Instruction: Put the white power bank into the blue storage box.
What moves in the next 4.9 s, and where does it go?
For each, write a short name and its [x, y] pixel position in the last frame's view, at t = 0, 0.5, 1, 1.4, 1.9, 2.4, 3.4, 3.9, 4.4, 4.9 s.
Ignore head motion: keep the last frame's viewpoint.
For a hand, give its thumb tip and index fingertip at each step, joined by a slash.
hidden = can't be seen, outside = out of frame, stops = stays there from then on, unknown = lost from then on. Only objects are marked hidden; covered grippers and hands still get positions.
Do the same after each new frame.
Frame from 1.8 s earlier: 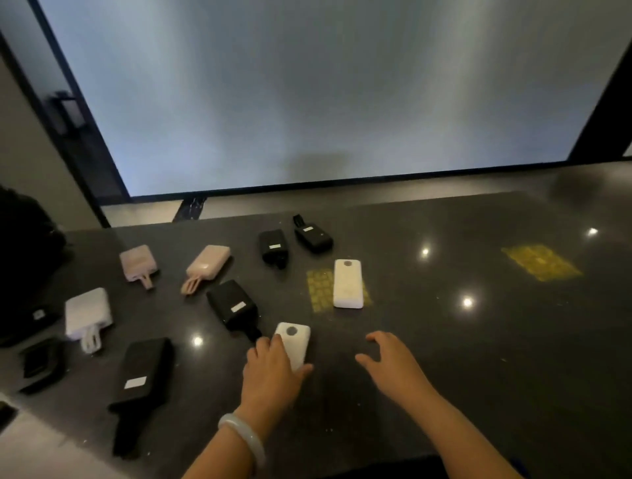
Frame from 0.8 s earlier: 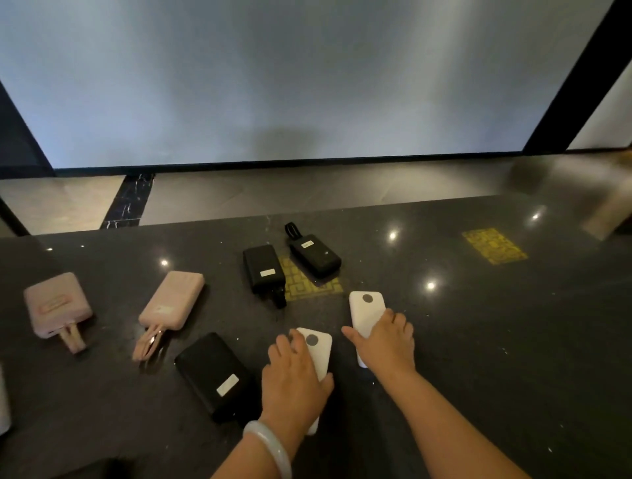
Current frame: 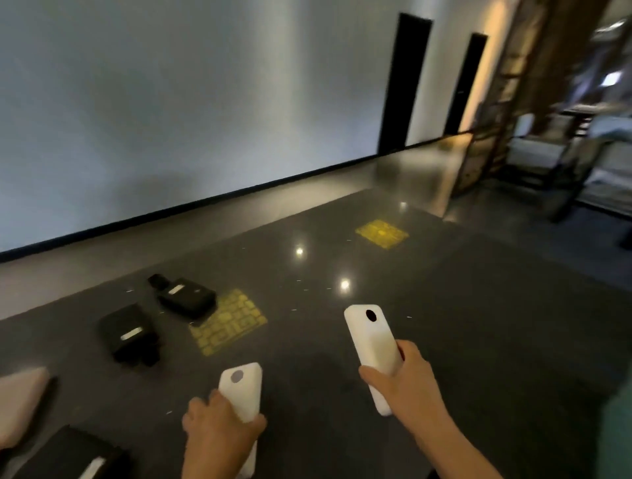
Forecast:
white power bank: [376, 354] outside outside outside outside outside outside stops
white power bank: [243, 407] [542, 395] outside outside outside outside outside outside outside outside
left hand: [266, 415]/[216, 391] [550, 410]/[481, 350] outside/[630, 375] outside outside outside outside outside outside/[631, 395] outside/[624, 405]
right hand: [358, 370]/[391, 340] outside outside outside outside outside outside outside outside outside

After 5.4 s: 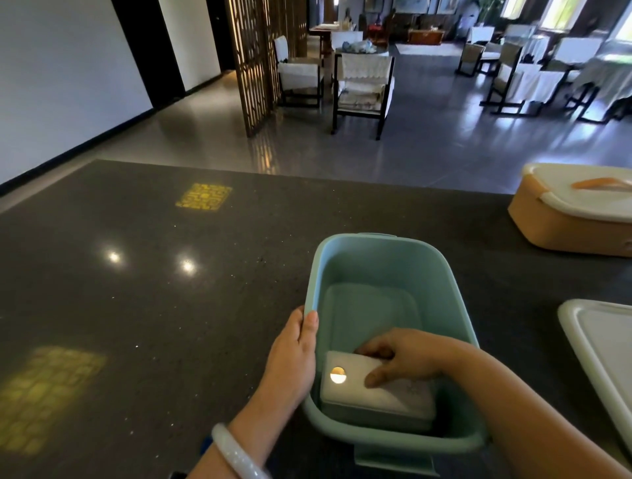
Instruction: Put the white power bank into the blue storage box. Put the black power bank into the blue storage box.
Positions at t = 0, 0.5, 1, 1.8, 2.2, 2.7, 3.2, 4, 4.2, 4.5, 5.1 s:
white power bank: [375, 387] [376, 397] [380, 405] stops
left hand: [313, 307]/[300, 298] [315, 308]/[308, 307] [312, 308]/[300, 299] [314, 309]/[306, 302] [263, 309]/[246, 290] outside unknown
right hand: [365, 381]/[348, 354] [373, 395]/[347, 367] [374, 402]/[349, 374] [362, 389]/[343, 359] [307, 295]/[290, 275] [70, 432]/[19, 454] outside outside outside outside outside

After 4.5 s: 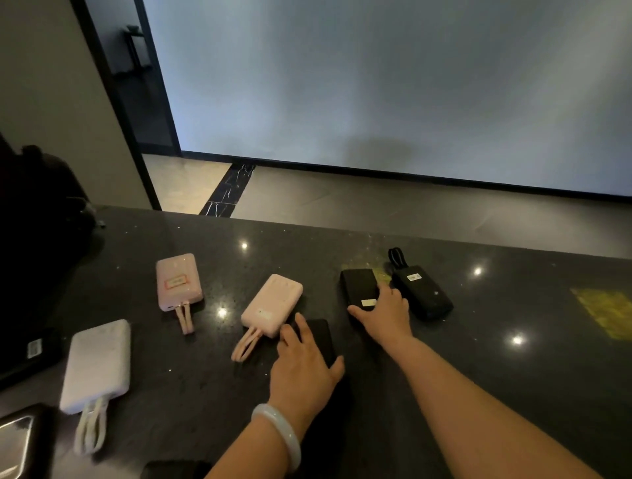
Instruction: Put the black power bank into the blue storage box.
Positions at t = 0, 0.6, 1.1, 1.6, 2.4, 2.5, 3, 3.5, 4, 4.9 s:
black power bank with label: [360, 291] [392, 383] [464, 471] hidden hidden hidden hidden hidden hidden hidden
black power bank with label: [316, 346] [324, 390] [347, 420] outside hidden hidden hidden hidden hidden hidden
left hand: [344, 354]/[298, 307] [357, 413]/[315, 341] [367, 455]/[345, 369] outside unknown
right hand: [350, 305]/[381, 282] [375, 411]/[416, 370] outside/[486, 448] outside unknown

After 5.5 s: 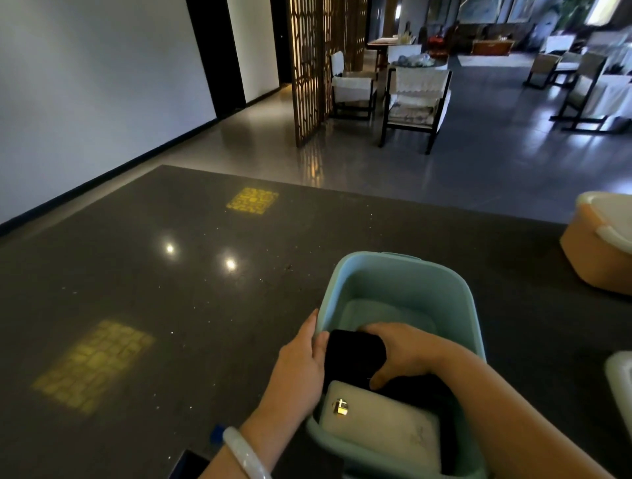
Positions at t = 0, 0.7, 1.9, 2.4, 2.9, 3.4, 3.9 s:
black power bank with label: [359, 354] [372, 363] [369, 360] stops
left hand: [325, 327]/[319, 301] [326, 328]/[321, 303] [326, 328]/[322, 302] [326, 327]/[323, 303] [233, 336]/[223, 313] outside outside
right hand: [367, 383]/[353, 337] [358, 347]/[351, 341] [356, 346]/[349, 338] [354, 348]/[349, 341] [283, 297]/[268, 287] outside outside

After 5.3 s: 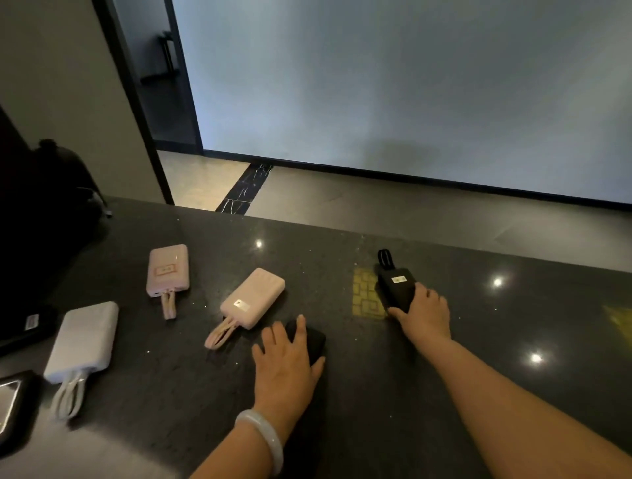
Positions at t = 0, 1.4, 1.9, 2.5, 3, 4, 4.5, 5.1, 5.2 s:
black power bank with loop strap: [400, 290] outside hidden hidden hidden hidden hidden hidden hidden
large black power bank: [301, 351] outside hidden hidden hidden hidden hidden hidden hidden
left hand: [324, 355]/[300, 308] outside unknown
right hand: [390, 306]/[419, 282] outside unknown

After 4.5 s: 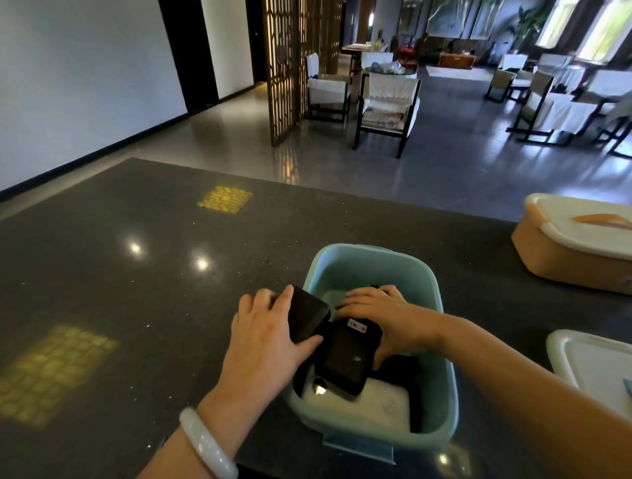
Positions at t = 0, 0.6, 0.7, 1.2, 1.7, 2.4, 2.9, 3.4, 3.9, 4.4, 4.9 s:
black power bank with loop strap: [349, 354] [354, 300] [352, 304] [348, 309] [346, 313] hidden hidden [341, 309] hidden hidden hidden
large black power bank: [301, 320] [300, 317] [301, 317] [300, 316] [301, 316] [337, 292] [341, 291] [359, 280] [346, 302] [346, 306] [346, 308]
left hand: [324, 330]/[291, 271] [323, 329]/[292, 270] [322, 329]/[291, 269] [322, 329]/[288, 269] [322, 328]/[287, 269] [358, 304]/[323, 254] [336, 286]/[319, 274] [314, 292]/[310, 275] [308, 298]/[304, 274] stops
right hand: [365, 365]/[332, 312] [350, 314]/[365, 283] [349, 318]/[363, 287] [351, 316]/[357, 295] [358, 310]/[352, 301] [342, 288]/[333, 289] [340, 288]/[349, 261] [359, 301]/[352, 264] [353, 321]/[338, 285] [346, 293]/[338, 291] [346, 296]/[339, 295]

